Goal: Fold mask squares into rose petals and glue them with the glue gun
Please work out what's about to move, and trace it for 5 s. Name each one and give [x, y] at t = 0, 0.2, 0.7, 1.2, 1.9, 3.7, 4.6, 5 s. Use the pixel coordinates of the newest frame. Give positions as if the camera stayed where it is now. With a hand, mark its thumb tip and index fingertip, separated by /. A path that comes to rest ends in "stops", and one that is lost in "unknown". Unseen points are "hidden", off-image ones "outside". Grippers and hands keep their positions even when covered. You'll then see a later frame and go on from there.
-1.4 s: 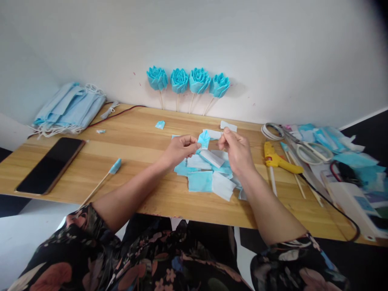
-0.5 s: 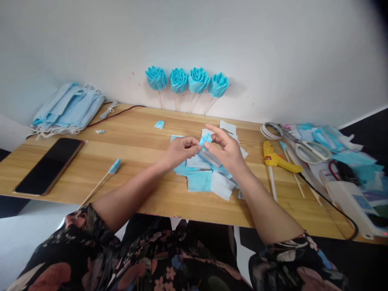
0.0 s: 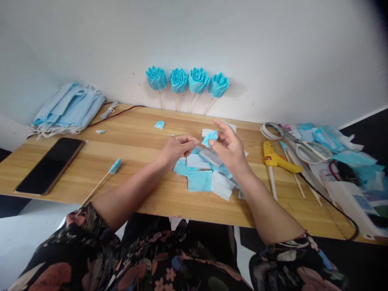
folded blue mask petal: [210, 138] [210, 139] [205, 144] [208, 151] hidden [205, 142] [198, 134] [198, 135]
left hand: [201, 141]/[196, 146] [203, 141]/[197, 147] [203, 150]/[195, 152] [207, 153]/[197, 158] [205, 149]/[200, 153] unknown
right hand: [208, 141]/[212, 120] [208, 141]/[210, 122] [210, 136]/[208, 124] [206, 139]/[207, 126] [202, 146]/[202, 125] [211, 137]/[211, 124] [220, 124]/[224, 109] [215, 129]/[209, 138]

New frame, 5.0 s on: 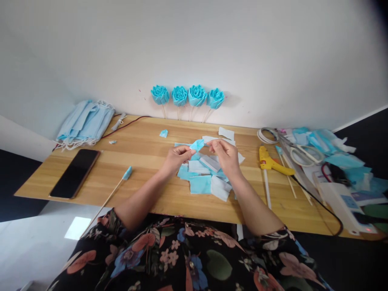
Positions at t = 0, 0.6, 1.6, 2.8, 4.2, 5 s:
folded blue mask petal: [198, 145] [201, 148] [202, 157] [198, 150] [197, 154] [196, 156]
left hand: [198, 151]/[190, 157] [201, 154]/[195, 155] [205, 160]/[195, 162] [193, 145]/[190, 155] [197, 151]/[194, 156] [197, 148]/[190, 159]
right hand: [212, 141]/[207, 147] [201, 151]/[207, 155] [203, 148]/[202, 152] [205, 150]/[200, 148] [199, 152]/[201, 158] [198, 153]/[196, 144]

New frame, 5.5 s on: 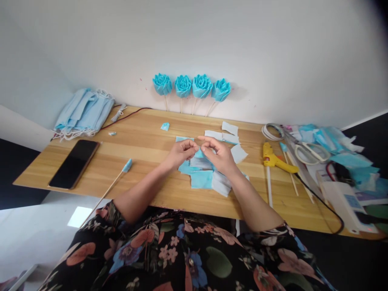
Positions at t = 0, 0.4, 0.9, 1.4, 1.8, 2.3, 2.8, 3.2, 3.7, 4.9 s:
folded blue mask petal: [199, 152] [199, 146] [199, 148] [200, 145] [199, 143] [199, 144] [202, 147] [203, 148] [204, 154] [199, 144]
left hand: [202, 148]/[196, 151] [195, 141]/[190, 148] [196, 140]/[189, 151] [197, 139]/[195, 149] [201, 148]/[193, 152] [201, 149]/[193, 154] [204, 152]/[194, 156] [201, 148]/[197, 152] [203, 152]/[197, 156] [195, 145]/[194, 137]
right hand: [202, 147]/[198, 138] [207, 143]/[206, 130] [203, 147]/[199, 142] [205, 143]/[206, 148] [207, 141]/[204, 145] [204, 143]/[204, 151] [201, 147]/[201, 149] [205, 143]/[205, 149] [205, 143]/[204, 148] [209, 142]/[203, 136]

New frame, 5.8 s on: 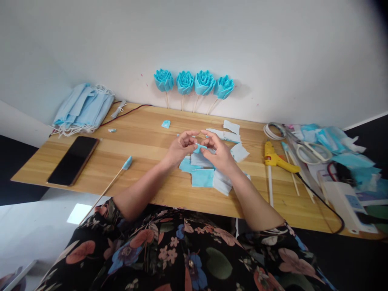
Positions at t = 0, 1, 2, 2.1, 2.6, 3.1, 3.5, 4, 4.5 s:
left hand: [200, 146]/[198, 135] [200, 145]/[195, 136] [197, 140]/[192, 134] [198, 141]/[194, 135] [201, 142]/[197, 144] [204, 148]/[197, 150] [199, 142]/[193, 146] [196, 136]/[194, 141] [195, 139]/[191, 142]
right hand: [200, 149]/[200, 131] [207, 141]/[210, 124] [206, 146]/[200, 137] [205, 146]/[200, 144] [206, 142]/[206, 145] [202, 145]/[203, 148] [211, 137]/[205, 138] [206, 141]/[207, 147] [205, 142]/[203, 137]

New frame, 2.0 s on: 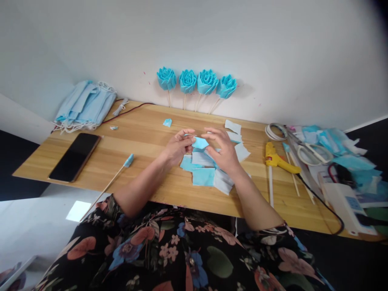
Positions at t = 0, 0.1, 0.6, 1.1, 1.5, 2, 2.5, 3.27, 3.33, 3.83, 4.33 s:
folded blue mask petal: [200, 143] [201, 145] [205, 142] [207, 146] [204, 141] [203, 143] [196, 142] [159, 121] stops
left hand: [198, 139]/[194, 133] [200, 139]/[195, 134] [203, 141]/[198, 142] [206, 147]/[199, 149] [201, 141]/[195, 144] [198, 135]/[196, 140] [196, 137]/[192, 141] unknown
right hand: [208, 145]/[202, 136] [206, 145]/[202, 143] [207, 142]/[207, 144] [204, 144]/[204, 147] [213, 136]/[206, 137] [208, 140]/[209, 146] [207, 141]/[204, 136] [209, 138]/[207, 134] stops

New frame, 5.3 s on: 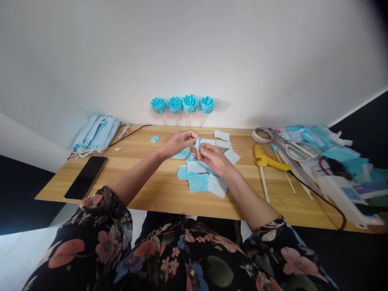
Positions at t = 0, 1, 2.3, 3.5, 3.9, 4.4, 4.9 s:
folded blue mask petal: [155, 139] [155, 139] [157, 131] [156, 137] stops
folded blue mask petal: [198, 144] [167, 132] [165, 139] [165, 139] [165, 139] [164, 136] [161, 136]
left hand: [201, 142]/[196, 142] [165, 131]/[163, 133] [154, 131]/[153, 135] [147, 133]/[150, 132] [156, 138]/[156, 134] [162, 138]/[162, 139] [183, 135]/[181, 139]
right hand: [199, 149]/[200, 153] [201, 142]/[197, 145] [198, 145]/[195, 147] [199, 145]/[196, 146] [207, 140]/[208, 136] [231, 126]/[224, 137] [216, 135]/[213, 135]

